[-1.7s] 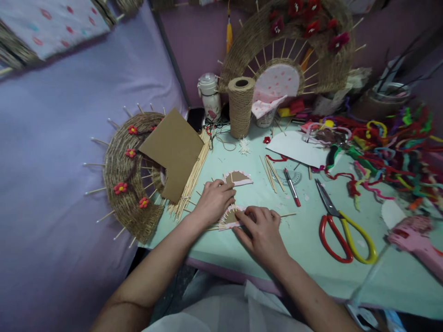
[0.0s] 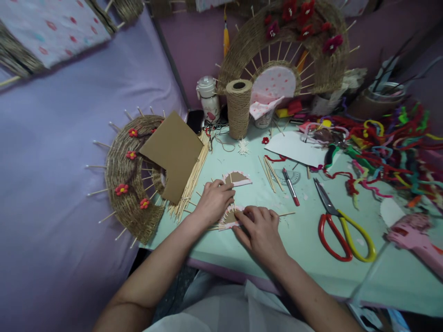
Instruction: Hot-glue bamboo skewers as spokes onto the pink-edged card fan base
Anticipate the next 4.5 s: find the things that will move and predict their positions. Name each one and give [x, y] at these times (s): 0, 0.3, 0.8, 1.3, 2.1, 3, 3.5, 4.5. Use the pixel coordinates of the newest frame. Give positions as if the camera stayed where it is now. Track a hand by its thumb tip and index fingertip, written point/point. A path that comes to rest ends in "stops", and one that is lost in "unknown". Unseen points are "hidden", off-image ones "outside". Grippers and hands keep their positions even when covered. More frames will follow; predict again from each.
left hand: [234, 199]/[234, 197] [234, 198]/[234, 197] [234, 198]/[234, 198] [234, 198]/[234, 198] [234, 198]/[234, 198] [234, 198]/[235, 198] [231, 198]/[233, 192] [261, 165]/[262, 169]
right hand: [235, 224]/[235, 214] [235, 223]/[235, 213] [235, 224]/[235, 213] [235, 224]/[235, 214] [235, 225]/[235, 214] [237, 225]/[237, 214] [246, 222]/[247, 213] [245, 235]/[245, 240]

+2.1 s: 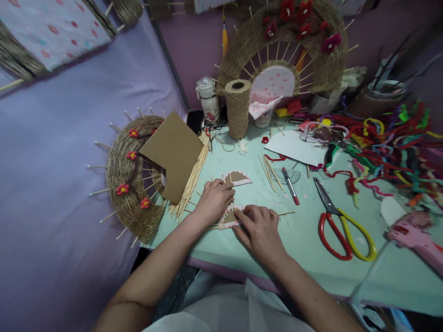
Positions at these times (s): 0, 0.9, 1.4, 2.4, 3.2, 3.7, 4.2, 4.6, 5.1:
pink hot glue gun: [417, 240] [417, 240] [417, 240] [417, 240] [420, 237] outside [351, 230] [271, 224] [267, 227]
bamboo skewer: hidden hidden hidden hidden [241, 199] [250, 228] [260, 260] [259, 258] [259, 255]
left hand: [234, 198]/[234, 198] [233, 198]/[235, 197] [231, 197]/[233, 191] [261, 164]/[262, 169] [249, 208]/[247, 209] [251, 240]/[256, 243] [254, 256]/[262, 258] [252, 256]/[258, 254] [251, 254]/[258, 250]
right hand: [235, 224]/[235, 213] [237, 224]/[237, 213] [245, 221]/[246, 213] [244, 234]/[245, 238] [415, 241]/[429, 233] outside/[438, 255] [338, 233]/[318, 237] [264, 231]/[271, 240] [262, 231]/[265, 237]

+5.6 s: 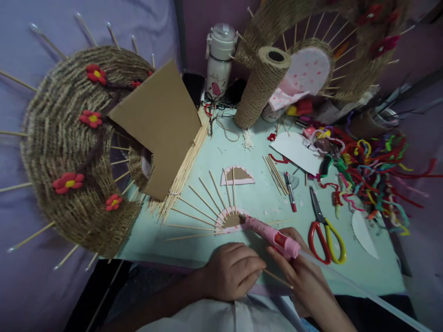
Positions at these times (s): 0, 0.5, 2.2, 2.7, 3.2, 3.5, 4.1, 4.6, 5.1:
pink hot glue gun: [273, 238] [273, 238] hidden hidden hidden [290, 262] [277, 262] [275, 239] [280, 233]
bamboo skewer: [271, 274] [271, 274] outside outside [280, 255] [303, 266] [302, 266] hidden hidden
left hand: [260, 270]/[267, 268] [260, 270]/[266, 267] [395, 316]/[365, 314] [379, 324]/[360, 329] [295, 258]/[294, 260] [287, 258]/[289, 264] [272, 252]/[278, 265] outside outside

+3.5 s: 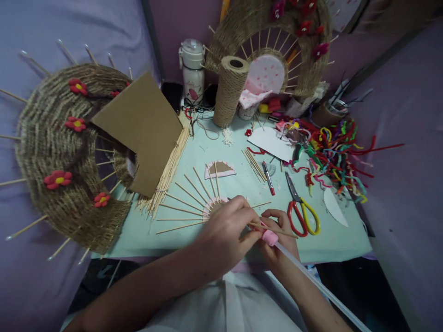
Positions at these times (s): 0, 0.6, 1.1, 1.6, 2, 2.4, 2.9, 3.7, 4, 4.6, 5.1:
pink hot glue gun: [266, 233] [256, 236] [252, 216] [257, 211] [257, 215] [254, 218] [253, 218] [254, 217] [254, 216] [252, 213] [314, 207]
bamboo skewer: [270, 230] [270, 231] hidden hidden hidden [199, 223] [206, 231] hidden hidden hidden hidden
left hand: [258, 227]/[259, 230] [247, 225]/[252, 234] [318, 304]/[330, 285] [322, 286]/[308, 284] [300, 304]/[310, 277] [204, 226]/[215, 236] [211, 236]/[221, 240] [211, 235]/[221, 241] [211, 235]/[222, 241] [211, 236]/[221, 242] [209, 233]/[218, 238]
right hand: [254, 231]/[250, 222] [248, 235]/[244, 222] [256, 224]/[252, 213] [255, 220]/[254, 219] [251, 220]/[254, 218] [249, 221]/[252, 227] [248, 221]/[251, 225] [248, 220]/[252, 224] [247, 219]/[253, 221] [247, 216]/[253, 221] [297, 208]/[299, 202]

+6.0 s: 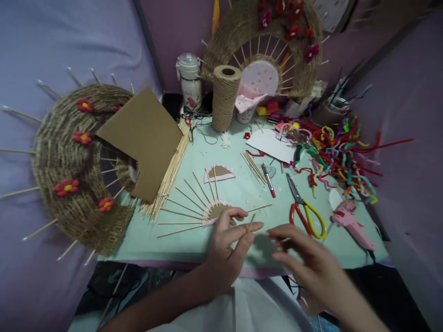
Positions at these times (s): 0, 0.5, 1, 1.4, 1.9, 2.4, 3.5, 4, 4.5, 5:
bamboo skewer: [249, 226] [245, 196] [226, 189] [226, 188] [224, 187] [224, 185] [223, 195] [224, 197] [222, 187] [222, 184]
left hand: [248, 233]/[260, 225] [232, 239]/[236, 227] [233, 244]/[236, 229] [239, 245]/[239, 228] [239, 245]/[238, 228] [240, 246]/[238, 228] [240, 247]/[238, 227] [239, 245]/[238, 227] [229, 233]/[230, 217] [218, 192]/[219, 180]
right hand: [281, 249]/[277, 237] [238, 189]/[240, 193] [218, 182]/[228, 186] [217, 182]/[228, 186] [217, 184]/[225, 186] [217, 184]/[225, 186] [217, 184]/[209, 184] [217, 186]/[212, 184] [226, 185]/[222, 179] [224, 191]/[217, 184]

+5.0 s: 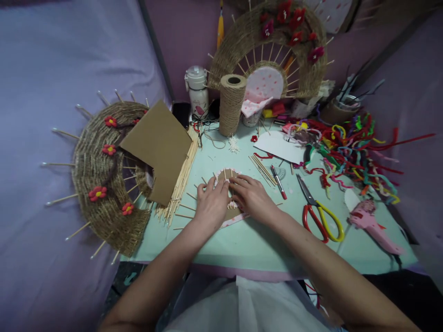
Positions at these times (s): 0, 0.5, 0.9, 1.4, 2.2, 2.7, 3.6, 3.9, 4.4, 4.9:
left hand: [228, 194]/[229, 182] [228, 194]/[230, 184] [229, 195]/[230, 183] [230, 195]/[231, 185] [228, 197]/[231, 184] [229, 195]/[231, 185] [230, 195]/[232, 185] [229, 195]/[231, 185] [226, 193]/[231, 180] [216, 185]/[215, 170]
right hand: [234, 194]/[227, 187] [235, 194]/[230, 190] [234, 195]/[232, 192] [234, 194]/[232, 192] [233, 197]/[233, 191] [233, 195]/[233, 193] [233, 195]/[233, 193] [233, 195]/[233, 192] [247, 189]/[243, 182] [268, 215]/[261, 206]

